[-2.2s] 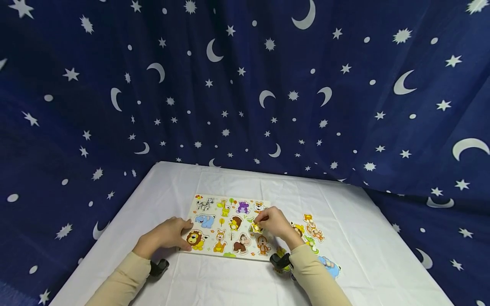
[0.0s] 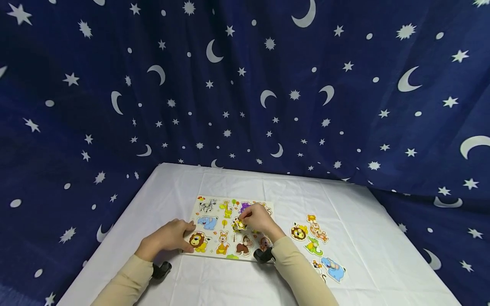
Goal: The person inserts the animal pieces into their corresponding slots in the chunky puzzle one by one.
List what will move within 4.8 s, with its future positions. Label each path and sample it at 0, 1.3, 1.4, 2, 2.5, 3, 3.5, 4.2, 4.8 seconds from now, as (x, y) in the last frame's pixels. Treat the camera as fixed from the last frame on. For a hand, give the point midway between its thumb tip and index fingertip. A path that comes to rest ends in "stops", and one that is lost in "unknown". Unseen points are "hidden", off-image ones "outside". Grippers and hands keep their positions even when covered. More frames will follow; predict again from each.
right hand: (247, 223) (242, 225) (241, 225) (241, 226) (241, 226) (248, 225) (253, 230) (272, 232) (286, 230)

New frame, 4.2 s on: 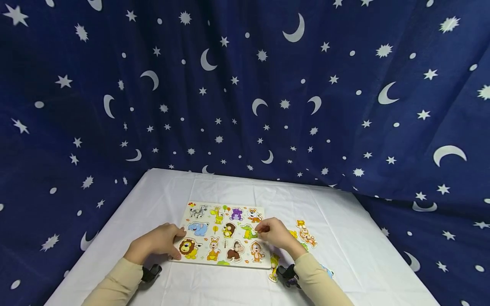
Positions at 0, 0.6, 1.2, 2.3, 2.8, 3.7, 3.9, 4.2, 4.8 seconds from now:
lion puzzle piece: (293, 235) (293, 235) (293, 235) (288, 236) (288, 237) (286, 238) (285, 238) (283, 239) (276, 238)
right hand: (263, 236) (277, 234) (290, 237) (294, 240) (294, 241) (291, 240) (289, 240) (287, 242) (279, 242)

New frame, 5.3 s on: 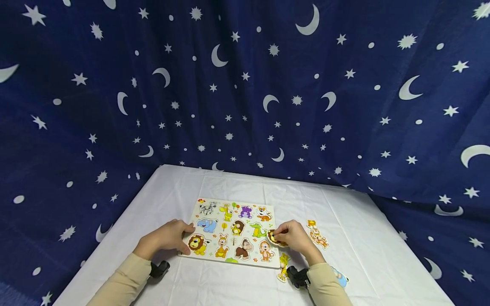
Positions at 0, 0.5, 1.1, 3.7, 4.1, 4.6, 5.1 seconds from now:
lion puzzle piece: (276, 238) (265, 238) (255, 236) (218, 240) (214, 241) (207, 241) (203, 243)
right hand: (279, 240) (269, 240) (257, 238) (219, 241) (214, 242) (208, 242) (205, 244)

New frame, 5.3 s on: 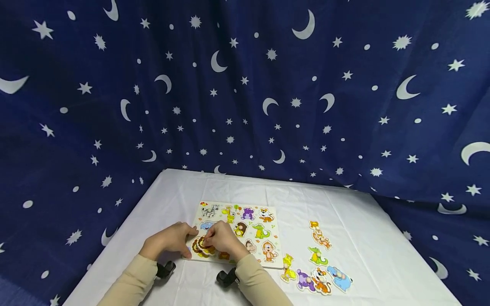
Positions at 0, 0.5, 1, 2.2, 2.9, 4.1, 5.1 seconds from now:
right hand: (207, 246) (204, 247) (203, 248) (200, 249) (205, 246) (237, 254) unknown

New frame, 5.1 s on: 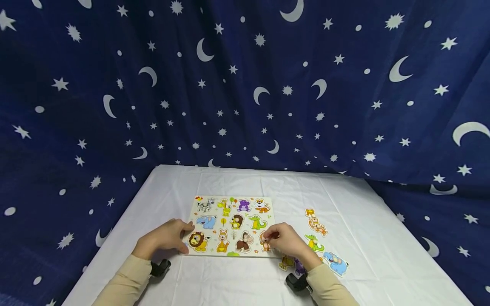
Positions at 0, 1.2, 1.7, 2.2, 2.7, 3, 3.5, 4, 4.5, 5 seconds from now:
yellow giraffe puzzle piece: (286, 263) (286, 263) (289, 267) (289, 269) (287, 274) (281, 269) (267, 261) (261, 256) (254, 249) (247, 244)

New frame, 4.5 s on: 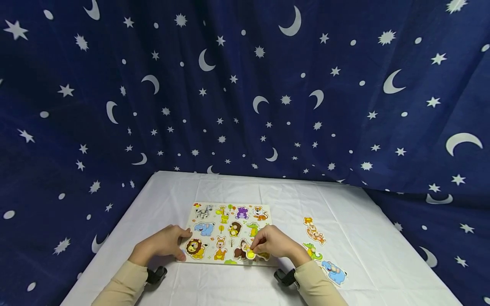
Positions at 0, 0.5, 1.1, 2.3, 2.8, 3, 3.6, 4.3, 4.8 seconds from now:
yellow giraffe puzzle piece: (252, 254) (246, 249) (240, 241) (233, 225) (233, 223) (230, 220) (224, 216) (223, 215) (221, 213)
right hand: (257, 255) (252, 250) (247, 244) (238, 227) (235, 221) (232, 219) (228, 218) (227, 216) (225, 216)

